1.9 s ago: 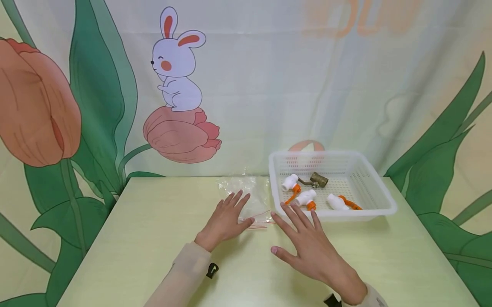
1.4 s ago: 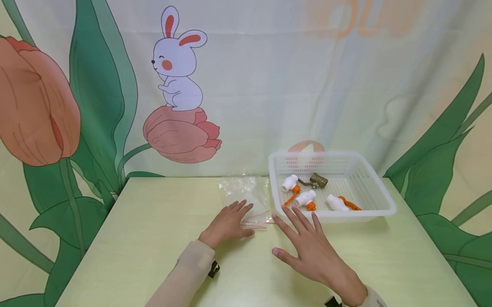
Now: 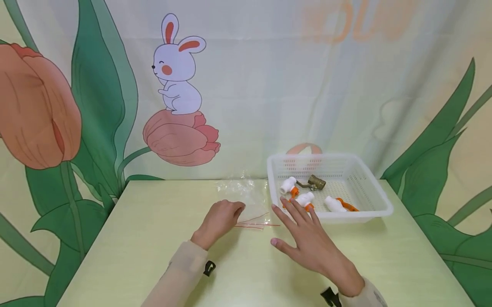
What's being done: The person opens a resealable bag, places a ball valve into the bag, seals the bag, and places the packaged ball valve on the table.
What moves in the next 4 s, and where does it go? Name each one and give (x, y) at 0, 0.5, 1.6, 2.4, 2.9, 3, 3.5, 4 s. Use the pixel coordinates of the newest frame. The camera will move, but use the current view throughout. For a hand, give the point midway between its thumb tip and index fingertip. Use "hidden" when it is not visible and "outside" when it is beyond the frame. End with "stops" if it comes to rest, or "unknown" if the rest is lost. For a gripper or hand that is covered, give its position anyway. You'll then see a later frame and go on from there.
clear resealable bag with red zip line: (238, 199) (237, 196) (241, 197) (249, 203) (253, 206) (254, 206) stops
left hand: (235, 206) (234, 195) (234, 187) (243, 191) (251, 194) (251, 195) (253, 196) (254, 198)

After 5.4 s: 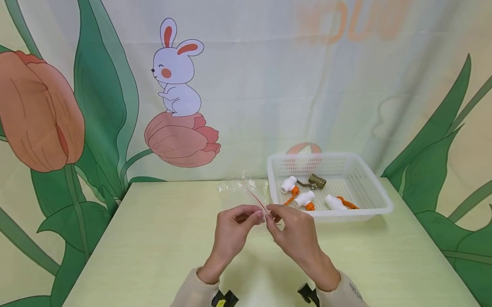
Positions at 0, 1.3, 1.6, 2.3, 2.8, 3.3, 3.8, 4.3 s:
clear resealable bag with red zip line: (260, 213) (260, 215) (260, 215) (256, 212) (254, 211) (249, 212) (244, 214) (244, 215)
left hand: (256, 206) (252, 207) (250, 206) (236, 201) stops
right hand: (259, 207) (263, 209) (264, 209) (274, 205) (270, 206) (263, 206) (275, 194) (287, 179)

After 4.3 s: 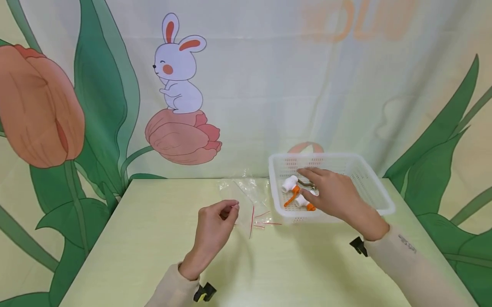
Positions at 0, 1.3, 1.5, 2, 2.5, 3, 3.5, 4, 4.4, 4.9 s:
clear resealable bag with red zip line: (244, 214) (247, 217) (248, 218) (249, 220) stops
right hand: (289, 179) (292, 193) (291, 197) (286, 202) (286, 204) (288, 206) (293, 206) (291, 199) (293, 192) (300, 185)

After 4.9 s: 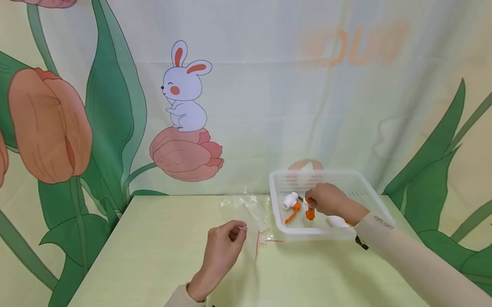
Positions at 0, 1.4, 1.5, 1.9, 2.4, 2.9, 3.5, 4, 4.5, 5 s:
clear resealable bag with red zip line: (251, 237) (249, 226) (248, 225) (251, 220) (254, 219) (257, 219) (261, 218) (265, 221) (268, 222) (270, 226)
white ball valve with orange handle: (311, 210) (298, 179) (297, 179) (284, 189) (268, 204) (270, 203) (270, 207) (268, 211) (267, 213) (264, 216)
left hand: (242, 220) (238, 208) (238, 207) (241, 203) (244, 202) (246, 202) (248, 206) (253, 209) (259, 213) (263, 215)
right hand: (301, 199) (305, 191) (305, 192) (298, 201) (284, 214) (281, 212) (278, 213) (273, 213) (268, 214) (266, 219)

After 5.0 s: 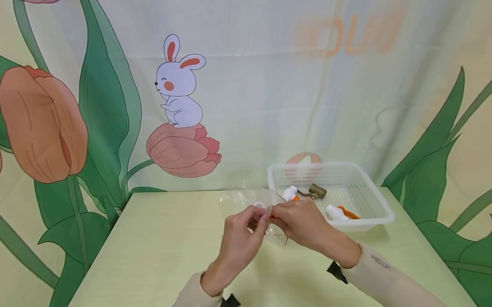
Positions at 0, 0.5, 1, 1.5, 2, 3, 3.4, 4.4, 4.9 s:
clear resealable bag with red zip line: (267, 221) (265, 227) (264, 236) (260, 231) (258, 229) (257, 224) (257, 225) (262, 227) (265, 227)
white ball valve with orange handle: (261, 211) (263, 232) (265, 256) (258, 247) (256, 244) (256, 239) (256, 239) (269, 246) (272, 242)
left hand: (260, 211) (259, 211) (254, 210) (249, 208) (246, 206) (245, 196) (244, 196) (239, 200) (247, 193)
right hand: (263, 214) (264, 218) (257, 217) (259, 205) (263, 201) (266, 213) (265, 211) (268, 203) (268, 200)

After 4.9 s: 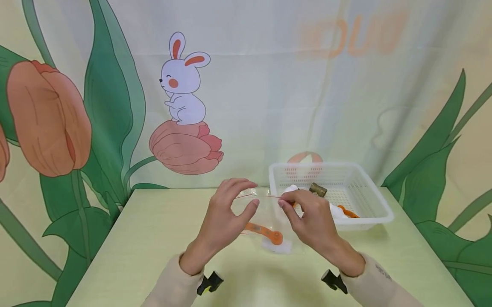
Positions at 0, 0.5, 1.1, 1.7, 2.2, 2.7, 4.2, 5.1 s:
left hand: (250, 190) (261, 194) (263, 196) (264, 197) (260, 197) (259, 198) (252, 199) (247, 200)

